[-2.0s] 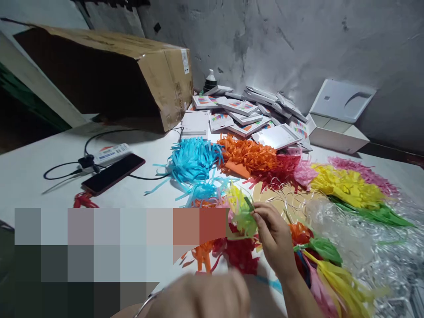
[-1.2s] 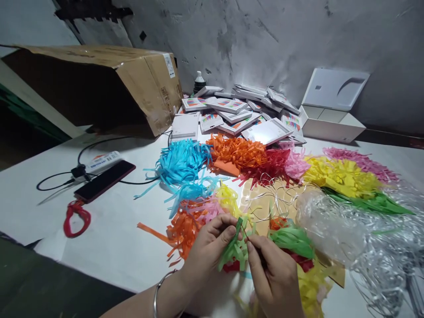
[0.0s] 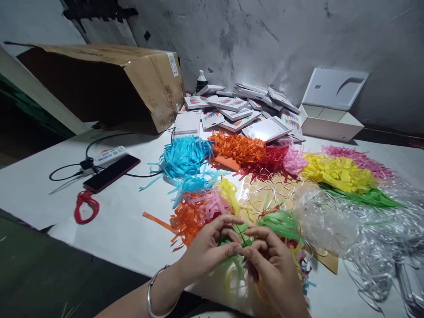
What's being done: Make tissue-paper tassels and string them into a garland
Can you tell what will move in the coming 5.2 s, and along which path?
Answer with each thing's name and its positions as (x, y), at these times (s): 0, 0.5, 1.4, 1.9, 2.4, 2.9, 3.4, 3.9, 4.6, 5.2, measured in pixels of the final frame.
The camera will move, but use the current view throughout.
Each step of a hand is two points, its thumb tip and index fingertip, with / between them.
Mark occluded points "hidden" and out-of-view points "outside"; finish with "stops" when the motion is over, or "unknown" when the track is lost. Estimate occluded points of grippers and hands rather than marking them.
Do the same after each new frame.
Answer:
light green tissue tassel: (238, 247) (242, 242) (240, 246) (235, 236) (218, 225) (222, 237) (220, 225) (269, 231) (297, 210) (297, 210)
white ribbon with needle: (242, 247) (221, 222) (206, 202) (206, 194) (156, 183) (174, 201) (141, 198) (129, 199) (239, 223) (286, 210)
multicolored tassel garland: (285, 240) (281, 240) (283, 277) (279, 257) (300, 241) (302, 245) (298, 243) (301, 242) (329, 237) (329, 237)
left hand: (244, 245)/(243, 227) (208, 191)/(204, 202) (155, 166)/(150, 165) (157, 166)/(155, 168) (99, 158)/(92, 161) (124, 168)/(114, 176) (61, 166)/(43, 173) (33, 167)/(13, 173) (235, 221)/(240, 219) (235, 165)/(231, 165)
right hand: (246, 247)/(245, 239) (266, 248)/(258, 249) (280, 249)/(281, 248) (301, 234)/(299, 220) (326, 230)/(315, 215) (242, 218)/(236, 200) (308, 222)/(297, 211) (297, 226)/(288, 225) (249, 224)/(245, 232) (285, 214)/(278, 214)

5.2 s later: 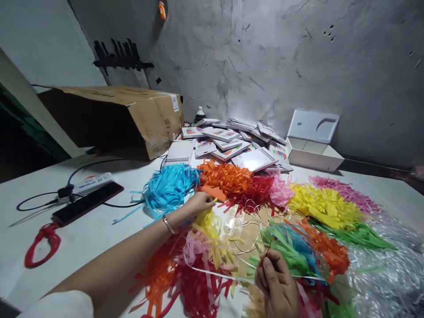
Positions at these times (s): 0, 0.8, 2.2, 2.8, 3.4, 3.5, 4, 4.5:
yellow tissue tassel: (211, 225) (202, 311) outside outside outside outside outside outside
pink tissue tassel: (197, 246) (197, 246) (197, 246) (197, 246) (197, 246) (197, 246) (211, 242) (192, 246)
white ribbon with needle: (266, 254) (239, 282) outside outside (218, 291) (247, 299) (239, 317) (252, 289)
left hand: (221, 197)/(218, 197) (219, 269)/(220, 276) outside outside (179, 274)/(183, 285) (186, 288)/(189, 300) (211, 233)/(218, 233) (196, 233)/(202, 229)
right hand: (265, 260)/(259, 259) (244, 298)/(236, 288) outside outside outside outside/(283, 309) outside (247, 299)/(243, 313)

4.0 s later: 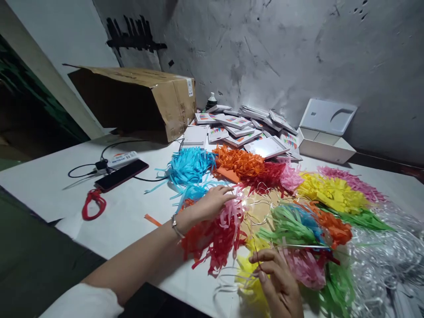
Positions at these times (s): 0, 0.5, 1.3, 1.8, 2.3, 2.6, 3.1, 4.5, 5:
yellow tissue tassel: (253, 272) (253, 272) (253, 272) (253, 272) (253, 272) (253, 272) (253, 272) (263, 263) (271, 267)
pink tissue tassel: (231, 210) (219, 208) (229, 232) (235, 237) (235, 255) (226, 238) (224, 238) (242, 233) (261, 258)
red tissue tassel: (222, 242) (222, 242) (222, 242) (222, 242) (222, 242) (222, 242) (222, 242) (222, 242) (241, 255)
white ribbon with needle: (258, 259) (267, 244) (251, 238) (262, 247) (261, 262) (259, 262) (260, 261) (251, 246) (271, 251)
left hand: (230, 204)/(236, 204) (221, 199)/(225, 198) (230, 223)/(228, 230) (226, 222)/(234, 216) (251, 252)/(251, 254) (252, 253)/(250, 256) (252, 266)/(252, 268) (230, 236)/(236, 241) (228, 250)/(235, 234)
right hand: (263, 271)/(255, 279) (264, 249)/(259, 260) (253, 245)/(246, 243) (266, 253)/(261, 249) (264, 273)/(260, 292) (261, 274)/(257, 293) (257, 270)/(255, 291) (282, 262)/(287, 237) unknown

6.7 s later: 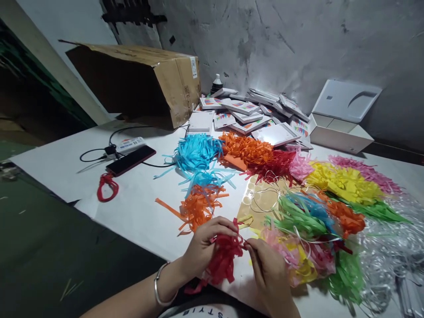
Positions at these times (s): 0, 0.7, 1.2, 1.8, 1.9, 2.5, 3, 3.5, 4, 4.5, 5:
yellow tissue tassel: (299, 262) (299, 262) (299, 262) (299, 262) (299, 262) (299, 262) (299, 262) (299, 262) (268, 260) (282, 236) (282, 236)
pink tissue tassel: (278, 246) (278, 246) (278, 246) (278, 246) (278, 246) (278, 246) (278, 246) (278, 246) (257, 238) (264, 236) (264, 236)
red tissue tassel: (224, 256) (217, 246) (231, 240) (232, 258) (232, 261) (236, 253) (238, 253) (225, 239) (226, 250) (229, 257) (229, 257)
blue tissue tassel: (205, 179) (205, 179) (205, 179) (205, 179) (205, 179) (205, 179) (205, 179) (205, 179) (205, 179) (214, 176) (222, 241)
white ribbon with needle: (245, 241) (251, 231) (262, 235) (258, 247) (258, 247) (256, 249) (254, 251) (247, 246) (293, 238) (277, 239) (261, 240)
left hand: (232, 240)/(236, 238) (229, 232)/(226, 231) (210, 206)/(219, 208) (251, 243)/(248, 245) (252, 242)/(248, 245) (247, 240)/(250, 245) (248, 252)/(253, 254) (246, 250)/(250, 253) (237, 214)/(241, 213) (224, 171)/(225, 169) (238, 223)/(236, 215)
right hand: (251, 249)/(242, 248) (257, 246)/(249, 236) (269, 248)/(260, 236) (265, 261)/(258, 265) (264, 261)/(256, 268) (261, 262)/(259, 283) (259, 256)/(253, 270) (250, 250)/(242, 243) (291, 241)/(283, 238) unknown

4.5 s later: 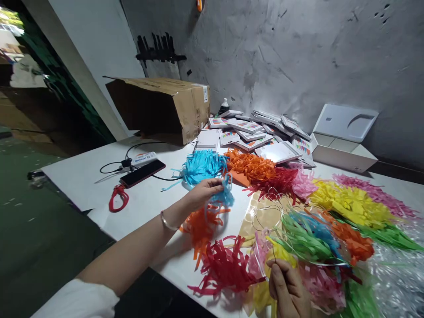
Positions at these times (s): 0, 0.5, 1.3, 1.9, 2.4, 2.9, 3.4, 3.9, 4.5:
blue tissue tassel: (219, 192) (225, 257) (229, 272) (237, 270) (241, 286) (233, 278) (240, 289) stops
orange tissue tassel: (202, 225) (202, 225) (202, 225) (202, 225) (202, 225) (206, 227) (225, 280) (236, 256) (230, 267)
white ribbon with needle: (280, 260) (263, 259) (262, 258) (258, 267) (283, 291) (260, 260) (256, 248) (264, 248) (255, 254)
left hand: (228, 186)/(230, 185) (240, 239)/(239, 232) (248, 252)/(246, 245) (251, 270)/(251, 275) (252, 305)/(261, 317) (218, 203)/(216, 205) (246, 259)/(243, 265) (246, 258)/(255, 258) (245, 250)/(246, 262)

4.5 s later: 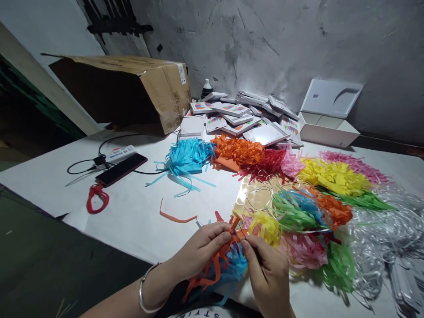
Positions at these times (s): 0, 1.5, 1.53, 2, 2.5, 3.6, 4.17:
yellow tissue tassel: (266, 228) (266, 228) (266, 228) (291, 261) (308, 285) (315, 267) (315, 267)
red tissue tassel: hidden hidden hidden (237, 250) (279, 241) hidden hidden
blue tissue tassel: (230, 265) (230, 265) (230, 265) (254, 258) (301, 250) (284, 252) (284, 252)
orange tissue tassel: (217, 252) (213, 249) (213, 249) (251, 226) (296, 217) (271, 224) (271, 224)
white ribbon with needle: (243, 235) (238, 241) (238, 241) (213, 209) (190, 206) (201, 221) (177, 219)
multicolored tassel garland: (318, 240) (318, 240) (318, 240) (322, 237) (323, 235) (309, 239) (309, 239)
left hand: (233, 233)/(235, 243) (235, 243)/(245, 244) (234, 240)/(243, 247) (170, 179)/(166, 181) (137, 168)/(130, 174) (163, 180)/(162, 189) (142, 181)/(140, 188)
right hand: (245, 245)/(237, 246) (236, 247)/(233, 253) (235, 247)/(232, 254) (275, 232)/(270, 231) (322, 226)/(318, 218) (239, 241)/(239, 249) (265, 269)/(261, 267)

